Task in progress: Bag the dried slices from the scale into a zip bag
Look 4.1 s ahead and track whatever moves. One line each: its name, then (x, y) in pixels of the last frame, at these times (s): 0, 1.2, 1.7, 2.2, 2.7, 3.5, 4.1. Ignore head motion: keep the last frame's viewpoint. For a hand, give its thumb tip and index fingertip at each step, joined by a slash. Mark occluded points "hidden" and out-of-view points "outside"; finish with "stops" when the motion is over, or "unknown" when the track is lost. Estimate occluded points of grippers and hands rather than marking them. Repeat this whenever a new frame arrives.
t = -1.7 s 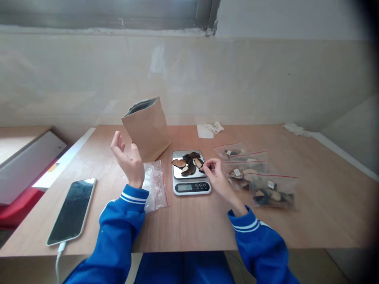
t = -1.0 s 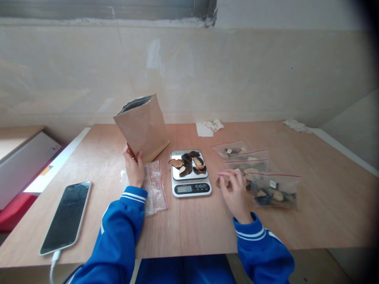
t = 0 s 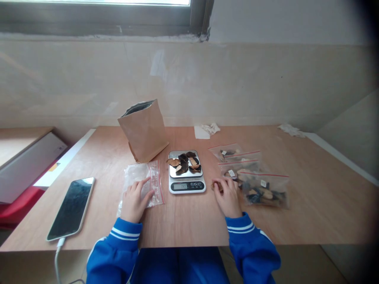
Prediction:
clear zip bag with red seal: (146, 183) (146, 183) (146, 183) (146, 183) (146, 192) (150, 198) (152, 166)
small tan dried piece: (213, 186) hidden hidden (213, 173) stops
oval dried slice with dark back: hidden hidden (197, 177) (175, 171) stops
left hand: (152, 190)/(150, 178) (152, 189)/(150, 178) (152, 189)/(150, 178) (151, 189)/(150, 178) (150, 201)/(139, 182) (151, 197)/(149, 187) (135, 165)/(137, 162)
right hand: (217, 184)/(213, 182) (214, 180)/(210, 172) (203, 180)/(197, 171) (180, 177)/(170, 172) (154, 197)/(157, 183) (152, 194)/(153, 197) (205, 162)/(196, 159)

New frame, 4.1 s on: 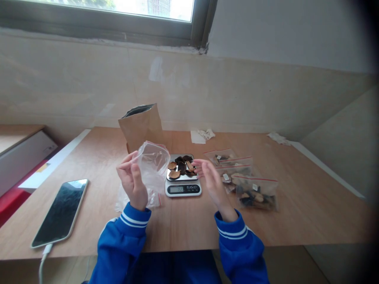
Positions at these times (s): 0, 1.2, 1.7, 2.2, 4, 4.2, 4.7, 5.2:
oval dried slice with dark back: (174, 175) (174, 175) (174, 175) (174, 175) (174, 175) (174, 175) (175, 166) (182, 159)
bunch of brown and tan dried slices: (189, 167) (192, 170) (189, 162) (158, 170) (155, 184) stops
right hand: (203, 165)/(194, 162) (190, 172)/(187, 168) (183, 160)/(180, 159) (148, 171)/(156, 170) (169, 163)/(163, 157) (174, 168)/(174, 153) (173, 169)/(171, 164) (180, 159)/(178, 158)

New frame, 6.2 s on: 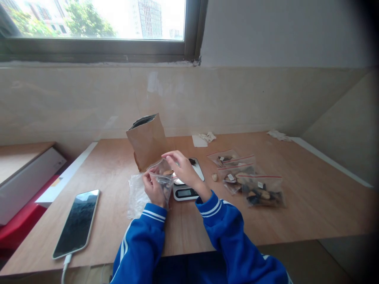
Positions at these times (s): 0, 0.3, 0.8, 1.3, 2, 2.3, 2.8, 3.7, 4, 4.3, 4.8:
clear zip bag with red seal: (162, 176) (163, 176) (165, 177) (167, 179) (187, 192) (189, 194) (189, 196) (190, 197) stops
bunch of brown and tan dried slices: (165, 186) (166, 186) (168, 186) (170, 187) (187, 197) (189, 199) (189, 201) stops
bunch of dark dried slices: (166, 177) (165, 181) (166, 181) (167, 181) (187, 197) (189, 199) (189, 201) stops
small dark dried slice: (192, 162) (189, 163) (165, 165) hidden hidden hidden hidden hidden hidden hidden hidden
right hand: (170, 157)/(164, 157) (191, 164)/(186, 161) (167, 162)/(164, 159) (168, 187)/(175, 176) (208, 179)/(201, 186) (209, 181)/(207, 185) (210, 183)/(204, 181) (213, 182)/(208, 183) (208, 183)/(205, 182) (209, 183)/(204, 182) (211, 183)/(209, 184)

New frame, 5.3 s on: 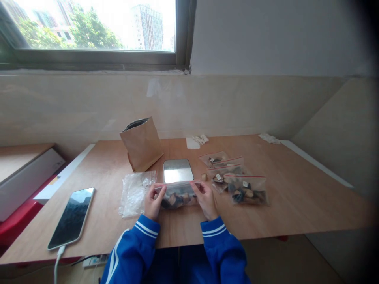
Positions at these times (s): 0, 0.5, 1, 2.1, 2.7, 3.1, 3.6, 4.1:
clear zip bag with red seal: (179, 195) (178, 195) (178, 197) (178, 200) (177, 200) (193, 186) (205, 160) (207, 160)
bunch of brown and tan dried slices: (178, 200) (178, 199) (177, 201) (178, 203) (177, 204) (192, 191) (204, 164) (206, 164)
bunch of dark dried slices: (178, 200) (178, 199) (177, 201) (178, 203) (177, 204) (192, 191) (204, 164) (206, 164)
left hand: (165, 188)/(165, 187) (167, 189)/(168, 188) (169, 189)/(167, 189) (175, 194)/(174, 192) (176, 195)/(173, 195) (159, 183)/(167, 185) (136, 167)/(123, 164) (143, 165)/(137, 161)
right hand: (192, 184)/(191, 184) (193, 184)/(191, 182) (188, 188)/(188, 189) (183, 193)/(181, 192) (176, 196)/(178, 196) (201, 174)/(200, 175) (208, 148)/(217, 142) (204, 177)/(201, 177)

